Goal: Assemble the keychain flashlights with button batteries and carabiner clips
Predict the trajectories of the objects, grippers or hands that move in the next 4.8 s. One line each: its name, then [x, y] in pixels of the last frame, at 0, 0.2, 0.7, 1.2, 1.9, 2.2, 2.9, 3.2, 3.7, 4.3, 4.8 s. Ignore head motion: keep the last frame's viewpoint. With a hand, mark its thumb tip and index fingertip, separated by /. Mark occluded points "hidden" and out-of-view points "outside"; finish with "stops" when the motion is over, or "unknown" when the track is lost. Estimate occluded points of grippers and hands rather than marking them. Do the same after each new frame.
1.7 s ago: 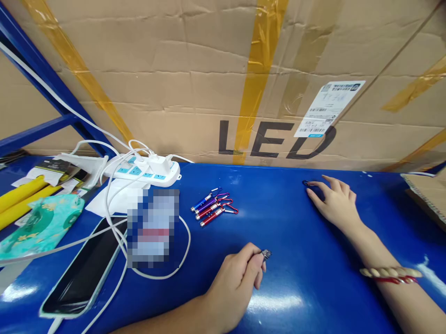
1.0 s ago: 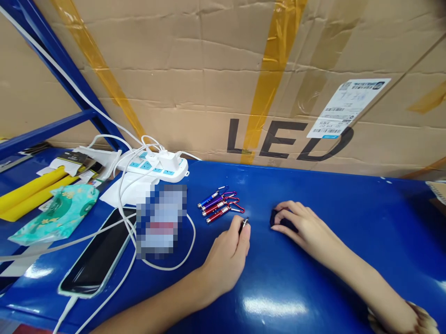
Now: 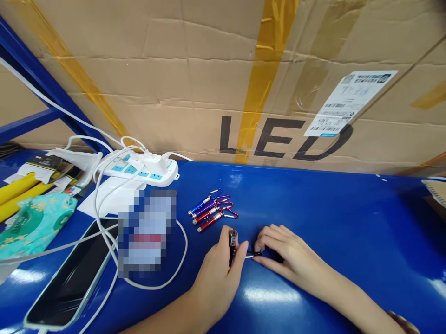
black keychain flashlight body: [233, 247] [236, 247] [240, 250] [242, 252] [242, 254] [248, 255] [244, 249] [231, 233] [214, 220] [206, 226] [199, 217]
black carabiner clip: [254, 253] [257, 253] [255, 255] [255, 265] [255, 260] [269, 235] [260, 243] [249, 234] [230, 220] [232, 220] [222, 209]
flashlight end cap with ring: [233, 238] [237, 239] [243, 246] [246, 249] [245, 249] [253, 254] [250, 245] [240, 230] hidden hidden hidden
left hand: [242, 242]/[238, 251] [244, 247]/[240, 253] [248, 246]/[243, 258] [250, 248]/[243, 261] [250, 248]/[244, 262] [255, 254]/[256, 265] [247, 248]/[254, 250] [232, 233]/[235, 233] [205, 222]/[213, 207] [222, 238]/[226, 213] [222, 229]/[215, 203]
right hand: [256, 257]/[258, 256] [256, 254]/[258, 255] [258, 244]/[255, 246] [259, 266]/[245, 257] [259, 257]/[251, 262] [277, 240]/[261, 228] [270, 250]/[254, 230] [261, 246]/[248, 223] [259, 253]/[244, 237] stops

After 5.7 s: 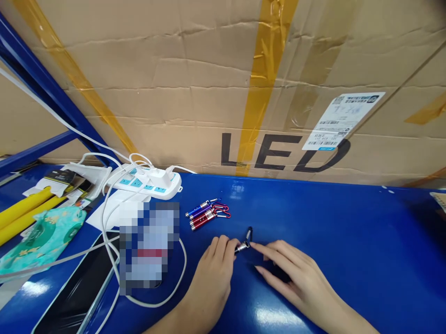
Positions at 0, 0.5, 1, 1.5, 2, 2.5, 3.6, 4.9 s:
black keychain flashlight body: [237, 249] [249, 261] [267, 280] [268, 266] [264, 264] [243, 249] [238, 271] [231, 262]
black carabiner clip: [249, 235] hidden hidden hidden [294, 319] [294, 319] [272, 278] [259, 264]
flashlight end cap with ring: [246, 244] hidden hidden hidden hidden [303, 310] [265, 278] hidden
left hand: [225, 252]/[238, 245] [257, 277]/[267, 283] [259, 276]/[255, 281] [235, 253]/[245, 241] [249, 260]/[253, 251] [244, 250]/[251, 248] [262, 274]/[252, 277] [245, 252]/[239, 265]
right hand: [262, 266]/[248, 244] [259, 277]/[253, 279] [256, 280]/[245, 282] [257, 271]/[246, 260] [253, 269]/[245, 256] [274, 250]/[272, 245] [263, 283]/[252, 262] [265, 264]/[254, 252]

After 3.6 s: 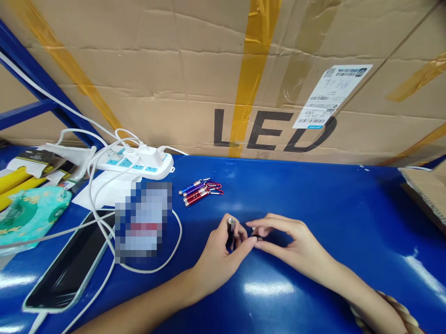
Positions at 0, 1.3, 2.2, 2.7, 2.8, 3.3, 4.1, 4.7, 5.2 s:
black keychain flashlight body: [230, 236] [224, 228] [230, 236] [226, 230] [225, 230] [225, 230] [227, 234] [226, 235] [230, 237]
black carabiner clip: [261, 236] [250, 226] [250, 232] [257, 241] [256, 240] [252, 235] [252, 232] [251, 226] [252, 231]
flashlight end cap with ring: [255, 237] hidden [243, 234] [249, 231] [249, 231] [246, 230] [245, 230] [241, 226] [243, 229]
left hand: [252, 236]/[243, 239] [237, 219]/[231, 230] [249, 236]/[239, 239] [242, 227]/[236, 232] [243, 229]/[236, 234] [240, 226]/[234, 232] [242, 229]/[234, 237] [239, 226]/[233, 235] [241, 231]/[236, 241]
right hand: [253, 242]/[243, 227] [255, 226]/[245, 219] [251, 229]/[249, 231] [253, 237]/[253, 238] [253, 236]/[252, 240] [248, 240]/[239, 228] [254, 236]/[240, 243] [255, 233]/[240, 218] [253, 240]/[239, 225]

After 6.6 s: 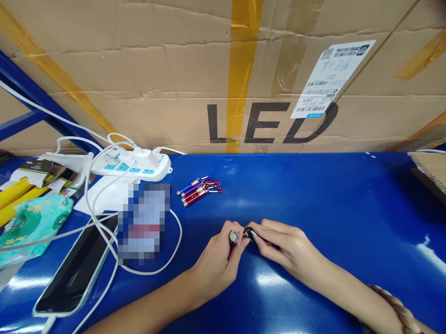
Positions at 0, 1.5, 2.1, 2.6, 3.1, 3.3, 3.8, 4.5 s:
black keychain flashlight body: [233, 240] [214, 221] [217, 224] [236, 239] [242, 240] [242, 239] [227, 225] [227, 226]
black carabiner clip: [251, 234] [260, 207] stops
flashlight end cap with ring: [246, 233] [234, 217] [243, 220] [243, 220] [243, 220] [243, 220] [246, 224] [251, 230]
silver button battery: hidden hidden hidden [270, 210] [251, 238] [249, 236] [235, 218] hidden
left hand: [243, 237]/[239, 247] [233, 220]/[224, 223] [234, 222]/[230, 226] [243, 235]/[251, 244] [249, 238]/[259, 239] [248, 237]/[259, 239] [237, 221]/[241, 225] [238, 223]/[244, 228]
right hand: [256, 239]/[244, 237] [255, 229]/[249, 226] [282, 195]/[278, 187] [273, 215]/[271, 210] [261, 246]/[253, 244] [261, 248]/[249, 241] [248, 231]/[237, 224] [247, 237]/[249, 230]

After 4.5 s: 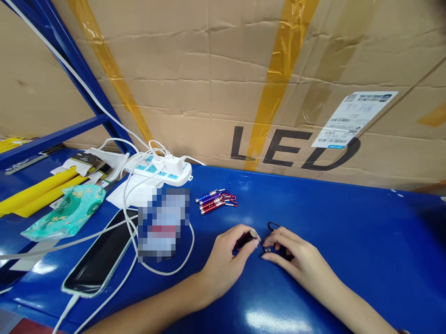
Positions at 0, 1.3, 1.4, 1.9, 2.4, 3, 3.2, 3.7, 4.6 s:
black keychain flashlight body: [245, 239] [261, 254] [266, 257] [270, 263] [257, 250] [258, 260] [259, 262] [263, 261] [257, 257]
flashlight end cap with ring: [267, 249] [275, 256] [277, 258] [278, 264] [268, 250] [276, 262] [275, 263] [273, 260] [271, 257]
left hand: [256, 238]/[262, 245] [270, 253]/[277, 257] [274, 256]/[280, 257] [270, 260]/[290, 263] [262, 250]/[276, 257] [266, 262]/[275, 264] [266, 263]/[268, 273] [264, 259]/[274, 266] [262, 258]/[266, 267]
right hand: [262, 254]/[264, 249] [275, 258]/[275, 255] [276, 264]/[280, 259] [273, 272]/[280, 276] [273, 257]/[272, 247] [275, 259]/[278, 266] [274, 260]/[277, 268] [270, 268]/[277, 270] [284, 256]/[271, 260]

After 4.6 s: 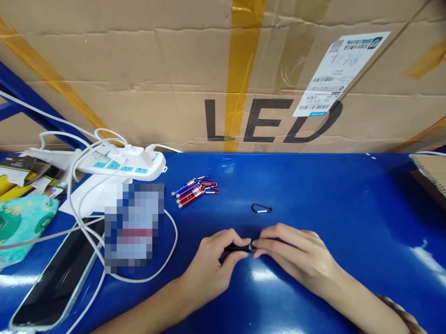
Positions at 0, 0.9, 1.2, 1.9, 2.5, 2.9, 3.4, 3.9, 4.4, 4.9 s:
black keychain flashlight body: [238, 247] [235, 240] [238, 244] [242, 249] [240, 241] [237, 239] [240, 251] [245, 251] [236, 238] [223, 225]
black carabiner clip: [261, 209] [261, 209] [261, 209] [261, 209] [261, 209] [261, 209] [261, 209] [261, 209] [261, 209] [248, 221]
flashlight end cap with ring: [252, 247] [251, 238] [255, 246] [252, 248] [253, 240] [252, 238] [256, 253] [254, 249] [248, 234] [226, 216]
left hand: [243, 247]/[248, 256] [243, 241]/[251, 239] [246, 246]/[255, 250] [244, 247]/[245, 263] [244, 241]/[256, 239] [244, 240]/[254, 240] [249, 253]/[249, 263] [244, 248]/[249, 261] [244, 238]/[251, 235] [230, 220]/[230, 246]
right hand: [265, 244]/[253, 248] [263, 240]/[253, 237] [273, 245]/[258, 244] [250, 245]/[257, 254] [249, 237]/[257, 244] [257, 241]/[255, 236] [269, 246]/[261, 253] [248, 244]/[254, 250] [255, 237]/[258, 232] [258, 225]/[256, 221]

